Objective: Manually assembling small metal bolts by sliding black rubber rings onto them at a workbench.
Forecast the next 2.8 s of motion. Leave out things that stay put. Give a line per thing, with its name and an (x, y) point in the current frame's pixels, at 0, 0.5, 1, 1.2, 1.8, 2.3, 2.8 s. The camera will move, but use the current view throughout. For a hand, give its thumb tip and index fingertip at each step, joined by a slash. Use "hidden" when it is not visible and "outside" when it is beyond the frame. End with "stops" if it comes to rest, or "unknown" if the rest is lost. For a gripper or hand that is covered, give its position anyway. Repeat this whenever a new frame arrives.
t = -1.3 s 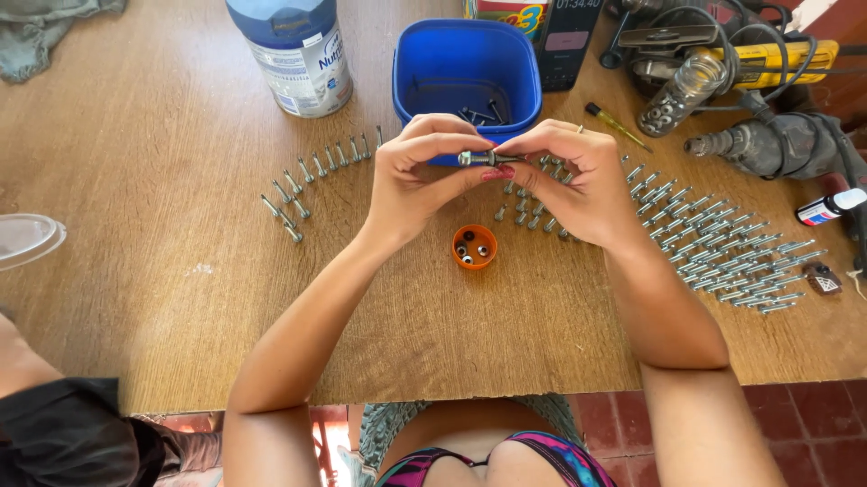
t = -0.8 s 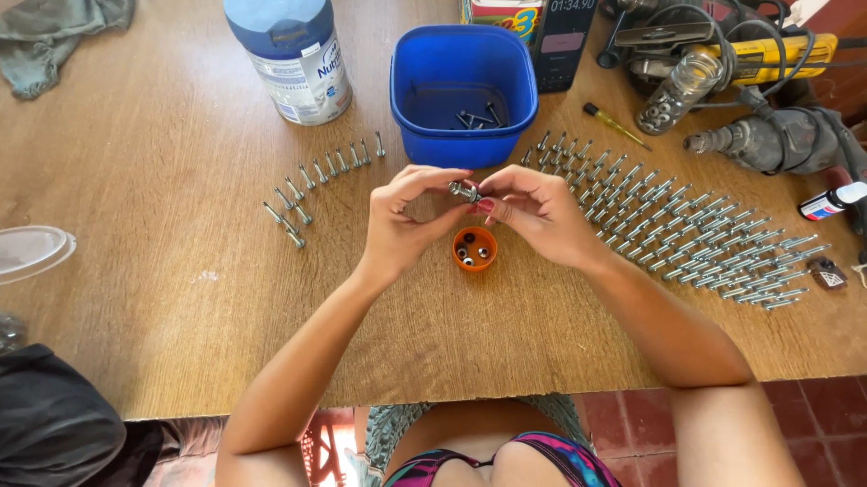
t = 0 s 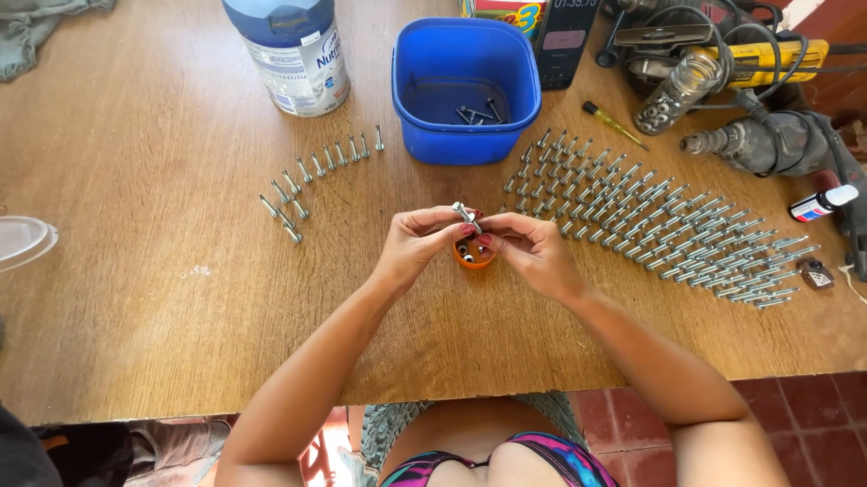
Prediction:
metal bolt with black rubber ring: (467, 216) (466, 238) (470, 228) (469, 228) (473, 239) (467, 231) (471, 237)
left hand: (474, 230)/(473, 212) (480, 248)/(480, 227) (477, 241)/(471, 215) (477, 241)/(473, 220) (482, 247)/(481, 232) stops
right hand: (483, 235)/(475, 224) (502, 232)/(489, 209) (489, 234)/(493, 219) (489, 234)/(490, 220) (498, 225)/(494, 255) (487, 238)/(487, 224) (492, 231)/(487, 240)

